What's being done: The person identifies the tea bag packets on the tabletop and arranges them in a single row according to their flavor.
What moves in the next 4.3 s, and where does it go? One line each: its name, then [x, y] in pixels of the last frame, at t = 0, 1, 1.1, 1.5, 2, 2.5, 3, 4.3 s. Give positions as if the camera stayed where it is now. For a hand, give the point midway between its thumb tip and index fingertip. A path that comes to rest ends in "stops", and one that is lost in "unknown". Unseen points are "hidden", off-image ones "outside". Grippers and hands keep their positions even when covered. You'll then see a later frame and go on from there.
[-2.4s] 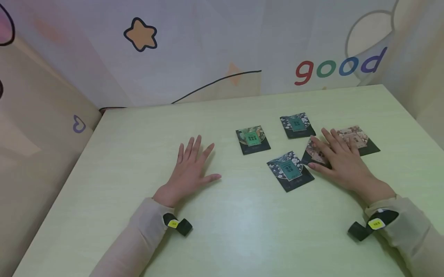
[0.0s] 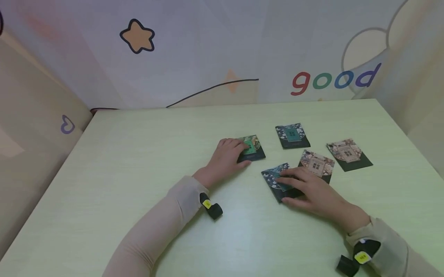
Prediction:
green tea bag packet: [250, 148] [243, 154] [242, 155] [237, 160] [231, 165] [223, 173] hidden [212, 187]
left hand: [250, 152] [244, 159] [243, 160] [239, 164] [233, 169] [225, 177] unknown

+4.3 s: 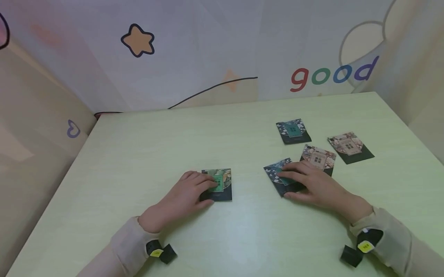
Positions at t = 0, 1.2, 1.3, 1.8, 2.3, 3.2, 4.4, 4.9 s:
blue floral tea bag packet: [286, 177] [275, 177] [273, 177] [265, 180] [258, 183] [248, 185] stops
right hand: [280, 182] [268, 180] [267, 180] [261, 182] [253, 185] [243, 187] [257, 162] [273, 149]

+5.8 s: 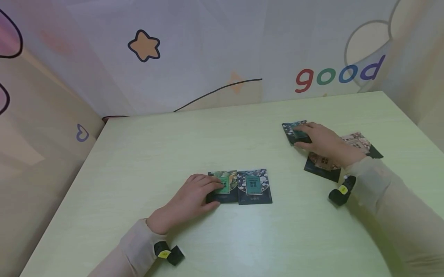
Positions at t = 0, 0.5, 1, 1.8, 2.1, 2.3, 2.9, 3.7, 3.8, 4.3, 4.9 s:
blue floral tea bag packet: [299, 132] [298, 133] [296, 134] [289, 137] [287, 140] [286, 143] [283, 151] [284, 162] [284, 163] [285, 171] [286, 178]
right hand: [293, 138] [293, 139] [290, 141] [284, 144] [282, 148] [280, 150] [279, 157] [280, 167] [280, 168] [281, 177] [282, 183]

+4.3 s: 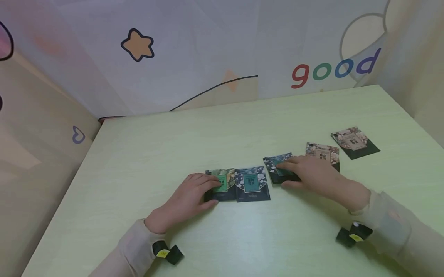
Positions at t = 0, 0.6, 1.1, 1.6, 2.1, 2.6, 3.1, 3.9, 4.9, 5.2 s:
blue floral tea bag packet: [282, 168] [283, 174] [284, 180] stops
right hand: [278, 173] [279, 180] [279, 184] [280, 186] [279, 187] [281, 182] [289, 172] [305, 159] [309, 160] [309, 161]

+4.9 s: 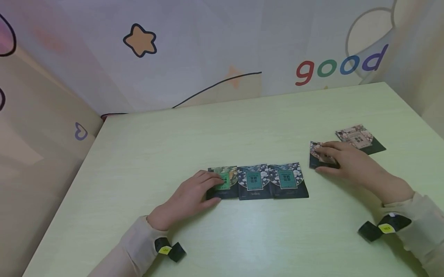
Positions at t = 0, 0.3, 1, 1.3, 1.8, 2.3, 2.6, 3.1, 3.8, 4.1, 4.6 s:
pink floral tea bag packet: [326, 156] [327, 157] [325, 164] [324, 166] [322, 172] [321, 176] stops
right hand: [313, 159] [313, 160] [313, 168] [313, 170] [311, 175] [310, 179] [309, 181] [309, 182] [318, 167] [324, 158] [331, 151]

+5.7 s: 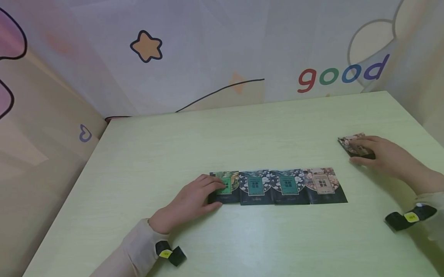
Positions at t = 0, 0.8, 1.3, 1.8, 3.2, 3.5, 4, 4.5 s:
pink floral tea bag packet: [361, 148] [361, 149] [360, 151] [359, 154] [355, 168] [355, 172] [355, 178] [356, 183]
right hand: [343, 151] [343, 152] [343, 154] [343, 158] [341, 169] [341, 172] [341, 177] [343, 184]

